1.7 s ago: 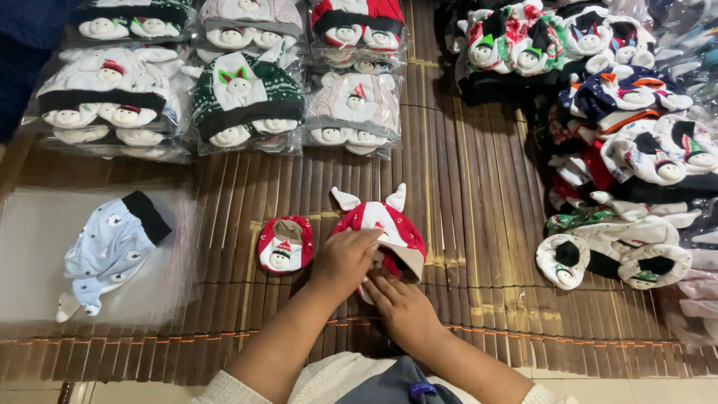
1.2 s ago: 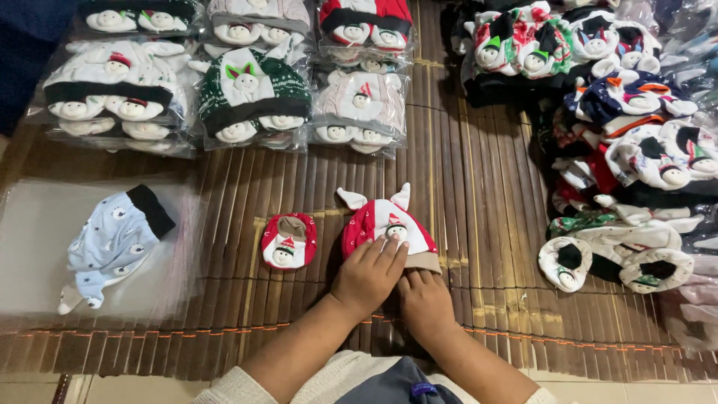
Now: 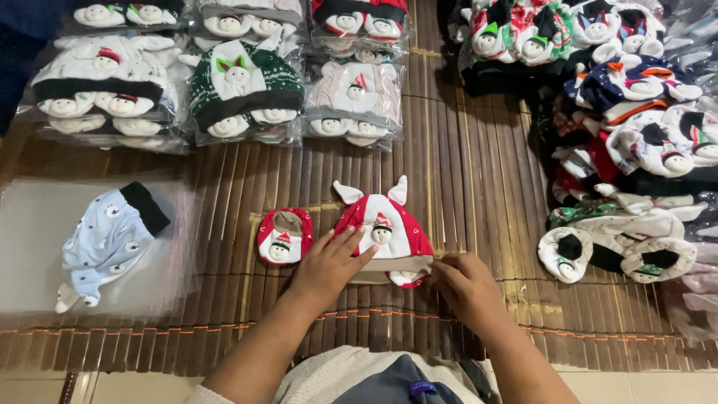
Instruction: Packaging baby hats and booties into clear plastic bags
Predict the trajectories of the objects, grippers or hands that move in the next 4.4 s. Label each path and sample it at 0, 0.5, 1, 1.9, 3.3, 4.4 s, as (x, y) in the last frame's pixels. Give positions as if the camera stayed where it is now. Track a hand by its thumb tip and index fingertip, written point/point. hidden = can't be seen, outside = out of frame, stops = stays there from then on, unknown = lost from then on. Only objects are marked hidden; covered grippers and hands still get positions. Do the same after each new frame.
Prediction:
red and white baby hat: (383, 233) (381, 234) (368, 234) (383, 228) (377, 224) (371, 228)
red snowman bootie: (285, 236) (285, 236) (285, 236) (275, 239) (419, 214) (339, 267)
left hand: (354, 267)/(373, 244) (344, 266)/(348, 264) (342, 266)/(341, 266) (345, 280)/(340, 267) (352, 250)/(352, 249) (323, 255)/(325, 241)
right hand: (435, 278)/(432, 262) (427, 274)/(426, 267) (368, 238)/(361, 216) (295, 253)/(284, 222) (431, 231)/(431, 214) (349, 284)/(341, 255)

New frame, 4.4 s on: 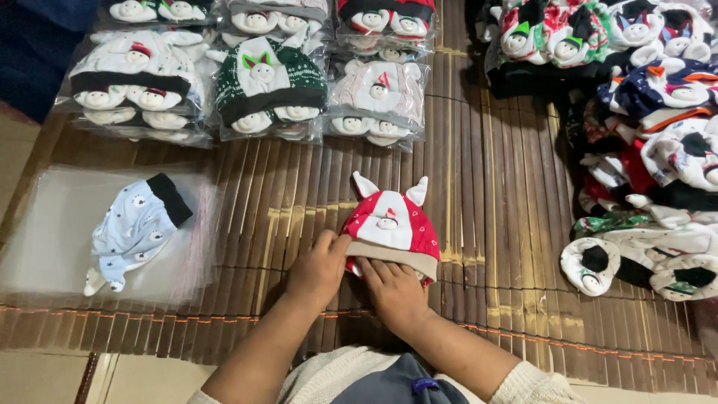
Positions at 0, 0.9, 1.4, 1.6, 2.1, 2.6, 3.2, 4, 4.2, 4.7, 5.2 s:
red snowman bootie: (425, 279) (425, 279) (425, 279) (425, 279) (425, 279) (425, 279) (427, 277) (404, 276) stops
red snowman bootie: (359, 267) (360, 279) (355, 282) (362, 279) (371, 281) stops
left hand: (342, 254)/(345, 240) (344, 269)/(348, 261) (344, 268)/(348, 260) (345, 271)/(356, 255) (347, 269)/(355, 263) (389, 290)/(395, 283) (428, 283)/(425, 286) (386, 245)/(384, 211) (381, 256)/(382, 216) (382, 260)/(373, 216) (271, 254)/(264, 232)
right hand: (368, 284)/(361, 254) (363, 289)/(365, 273) (353, 291)/(352, 277) (374, 299)/(369, 278) (436, 287)/(434, 271) (435, 283)/(434, 272) (446, 273)/(445, 267) (408, 246)/(408, 223) (387, 249)/(387, 217) (394, 252)/(403, 210) (432, 247)/(439, 223)

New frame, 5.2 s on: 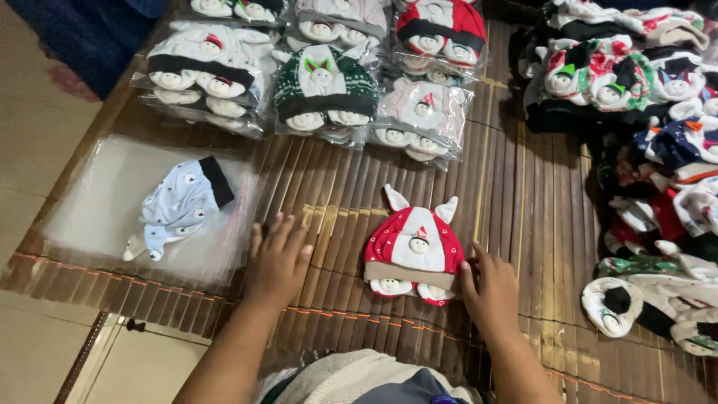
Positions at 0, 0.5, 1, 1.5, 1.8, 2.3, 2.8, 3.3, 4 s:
clear plastic bag: hidden hidden hidden (146, 198) (153, 199) (184, 205) (283, 230) (329, 238) (329, 241)
left hand: (308, 248)/(303, 226) (231, 247)/(222, 246) (214, 241)/(211, 235) (216, 238)/(214, 236) (222, 240)/(219, 228) (223, 222)/(209, 197) (232, 229)/(215, 199) (329, 259)/(316, 223) (381, 270)/(366, 241)
right hand: (464, 267)/(474, 245) (472, 266)/(477, 249) (308, 266)/(299, 221) (240, 230)/(232, 220) (243, 226)/(238, 227) (282, 225)/(268, 226) (369, 252)/(351, 252) (433, 280)/(423, 258) (462, 275)/(475, 268)

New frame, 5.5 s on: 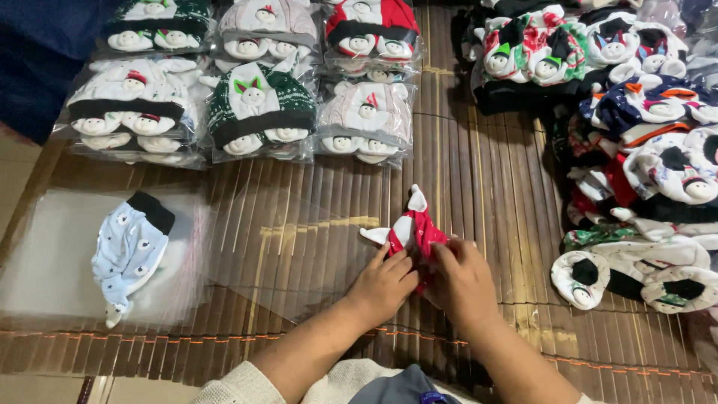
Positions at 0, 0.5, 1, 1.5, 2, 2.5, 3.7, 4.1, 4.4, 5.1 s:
red and white baby hat: (417, 240) (420, 251) (418, 253) (419, 254) (419, 255) (418, 255) (432, 276) (396, 311) (398, 285) (413, 259)
clear plastic bag: (289, 254) (289, 254) (289, 254) (286, 237) (283, 232) (279, 231) (292, 236) (294, 237) (294, 238) (304, 235)
left hand: (417, 284)/(416, 275) (405, 285)/(406, 282) (389, 285)/(390, 258) (326, 290)/(323, 271) (317, 286)/(332, 265) (307, 297)/(316, 267) (349, 269)/(350, 259) (349, 269)/(350, 258) (350, 276)/(354, 260) (355, 280)/(349, 275)
right hand: (425, 285)/(433, 245) (418, 305)/(414, 277) (420, 301)/(415, 274) (424, 302)/(417, 272) (421, 302)/(417, 273) (422, 301)/(416, 273) (474, 314)/(452, 278) (455, 341)/(415, 305) (453, 313)/(418, 279) (445, 289)/(437, 254)

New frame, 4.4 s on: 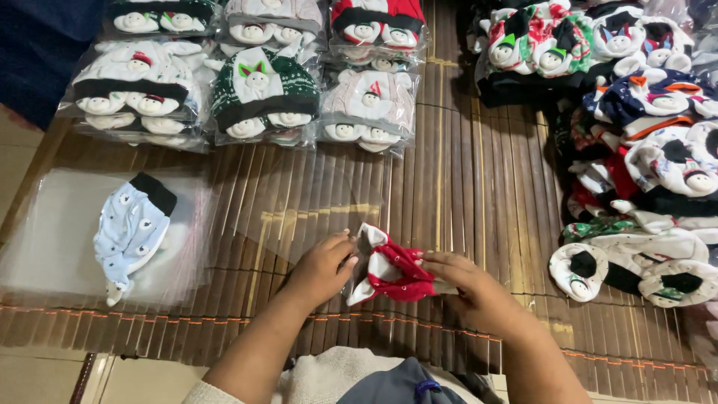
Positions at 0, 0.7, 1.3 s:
red and white baby hat: (399, 273) (416, 247) (411, 248)
left hand: (352, 262)/(356, 246) (357, 266)/(351, 261) (357, 263)/(348, 264)
right hand: (454, 301)/(420, 266) (446, 278)/(440, 242) (435, 279)/(438, 244)

